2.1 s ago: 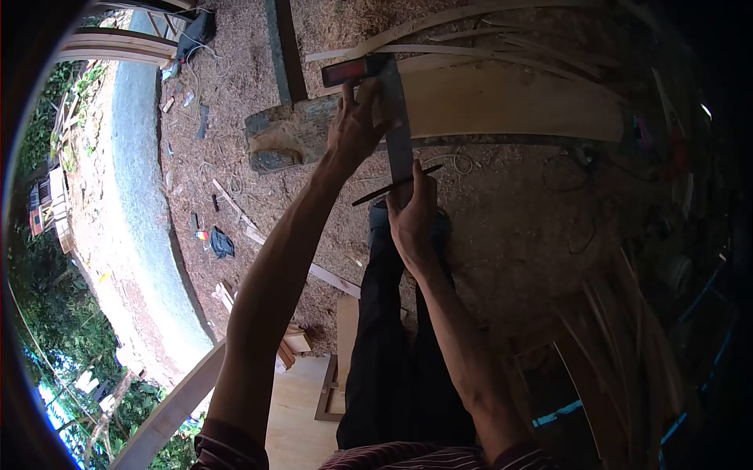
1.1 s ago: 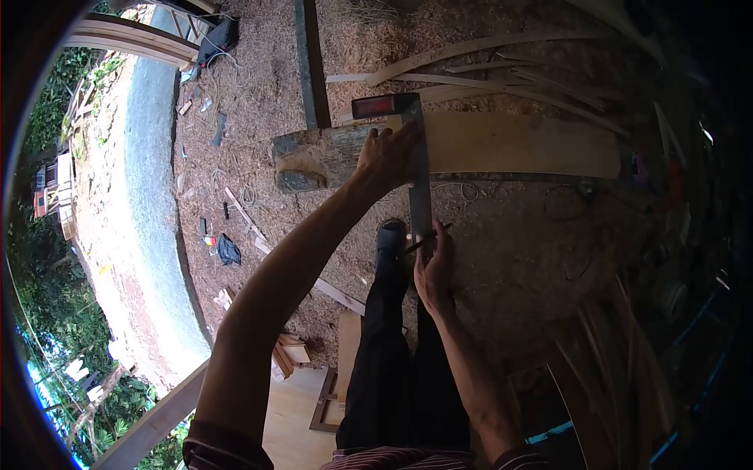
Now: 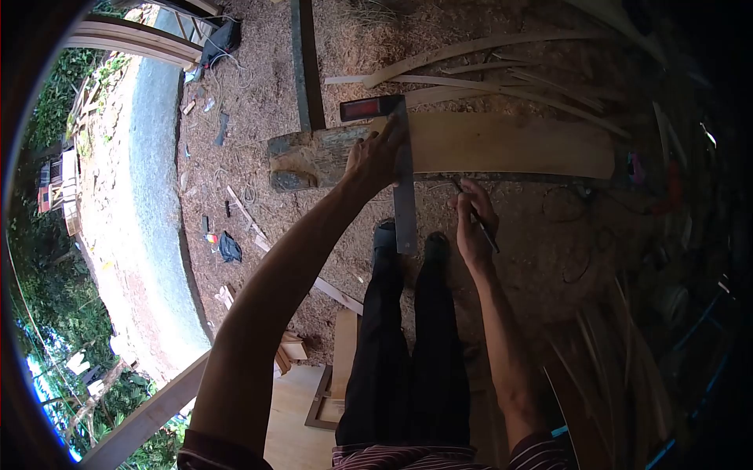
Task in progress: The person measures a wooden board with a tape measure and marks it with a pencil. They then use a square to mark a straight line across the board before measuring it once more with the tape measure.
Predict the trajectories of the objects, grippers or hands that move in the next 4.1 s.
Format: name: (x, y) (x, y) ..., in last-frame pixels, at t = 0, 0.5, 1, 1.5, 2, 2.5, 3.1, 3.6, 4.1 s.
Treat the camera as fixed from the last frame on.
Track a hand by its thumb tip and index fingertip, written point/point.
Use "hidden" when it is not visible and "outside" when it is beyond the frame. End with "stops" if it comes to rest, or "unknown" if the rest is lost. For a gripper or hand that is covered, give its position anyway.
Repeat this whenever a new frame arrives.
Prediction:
dark pencil: (475, 215) (447, 130) (438, 122) (442, 125) (437, 125) (435, 125) (432, 126) (431, 126) (431, 135)
left hand: (394, 184)/(406, 132) (394, 183)/(404, 129) (392, 168)/(403, 129) (394, 162)/(403, 129) (391, 165)/(402, 128) (392, 165)/(404, 129) (395, 175)/(404, 127) (393, 160)/(404, 129) (395, 159)/(402, 130)
right hand: (460, 193)/(457, 183) (423, 123)/(425, 119) (415, 114)/(418, 109) (419, 118)/(422, 114) (414, 118)/(417, 113) (415, 118)/(417, 113) (413, 119)/(415, 112) (412, 121)/(414, 114) (413, 131)/(416, 123)

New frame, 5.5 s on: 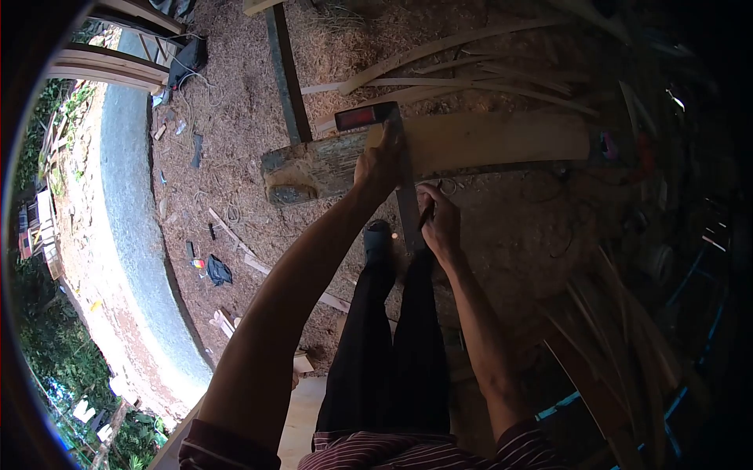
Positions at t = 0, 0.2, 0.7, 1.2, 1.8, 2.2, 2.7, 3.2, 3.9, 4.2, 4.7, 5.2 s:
metal try square with red and black handle: (401, 156) (401, 153) (394, 150) (358, 226) (348, 264) (306, 209) (298, 185) (306, 188) (302, 175) (292, 179) (296, 164) (293, 164)
dark pencil: (428, 208) (412, 222) (421, 213) (425, 264) (434, 255) (384, 236) (339, 237) (355, 238) (342, 220) (307, 195) (284, 171) (282, 171)
left hand: (398, 186)/(403, 135) (398, 186)/(402, 138) (349, 138)/(351, 108) (327, 241)/(310, 218) (325, 299)/(308, 284) (272, 244)/(265, 224) (261, 187)/(260, 170) (271, 174)/(268, 158) (273, 171)/(274, 149) (286, 187)/(296, 171) (265, 166)/(269, 160) (263, 169)/(268, 157)
right hand: (416, 198)/(421, 187) (400, 215)/(415, 202) (403, 223)/(419, 201) (417, 275)/(425, 251) (432, 273)/(424, 251) (387, 238)/(378, 214) (339, 240)/(347, 219) (349, 241)/(352, 235) (343, 226)/(352, 221) (320, 208)/(327, 207) (301, 181)/(304, 170) (297, 183)/(305, 168)

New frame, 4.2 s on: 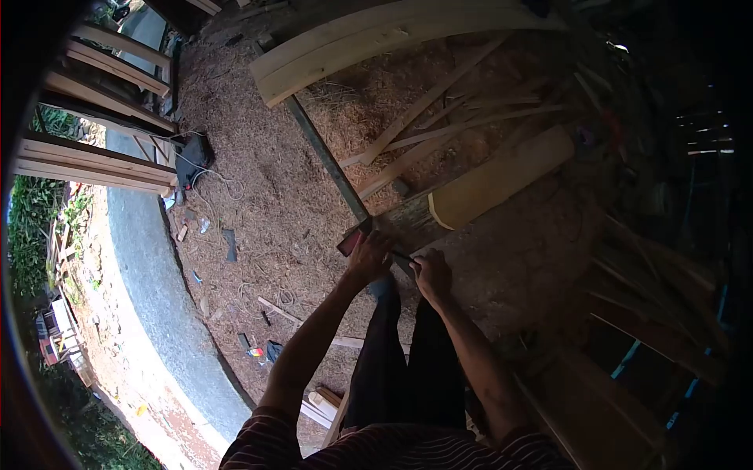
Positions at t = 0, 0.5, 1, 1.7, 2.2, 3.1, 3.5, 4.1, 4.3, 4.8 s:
metal try square with red and black handle: (386, 247) (377, 235) (375, 235) (389, 249) stops
dark pencil: (402, 256) (372, 243) stops
left hand: (388, 254)/(394, 239) (357, 242)/(360, 236) (355, 244)/(358, 234) (344, 331)/(342, 328) (382, 319)/(380, 317) (446, 236)/(424, 224) (463, 221)/(430, 189) (468, 221)/(432, 190) (471, 224)/(437, 195) (468, 226)/(441, 205)
right hand: (415, 263)/(418, 261) (388, 247)/(387, 238) (384, 249)/(387, 236) (467, 320)/(472, 318) (515, 318)/(514, 315) (558, 219)/(554, 213) (539, 173)/(533, 154) (521, 178)/(508, 145) (524, 179)/(513, 145) (529, 180)/(521, 154)

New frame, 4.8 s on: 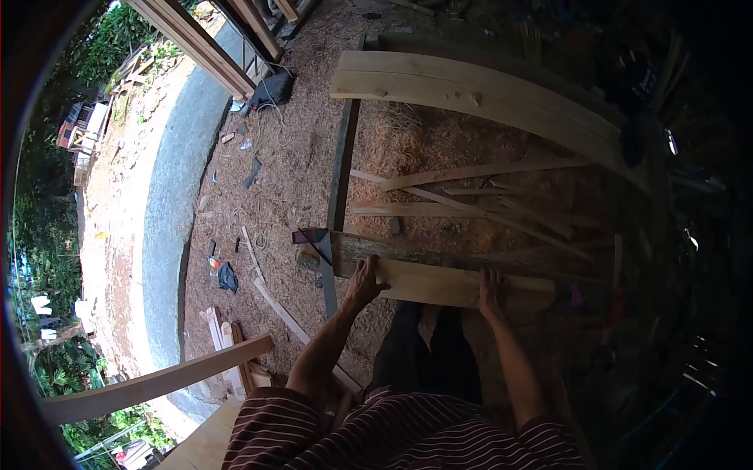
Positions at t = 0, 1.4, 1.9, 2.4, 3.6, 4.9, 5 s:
left hand: (387, 290)/(377, 259) (381, 276)/(382, 259) (378, 278)/(381, 261) (372, 314)/(369, 306) (437, 325)/(436, 321) (564, 288)/(568, 277) (564, 290)/(569, 277)
right hand: (475, 295)/(485, 269) (488, 289)/(486, 273) (488, 296)/(492, 275) (489, 330)/(494, 323) (493, 408)/(490, 410) (576, 312)/(590, 293) (574, 311)/(587, 290)

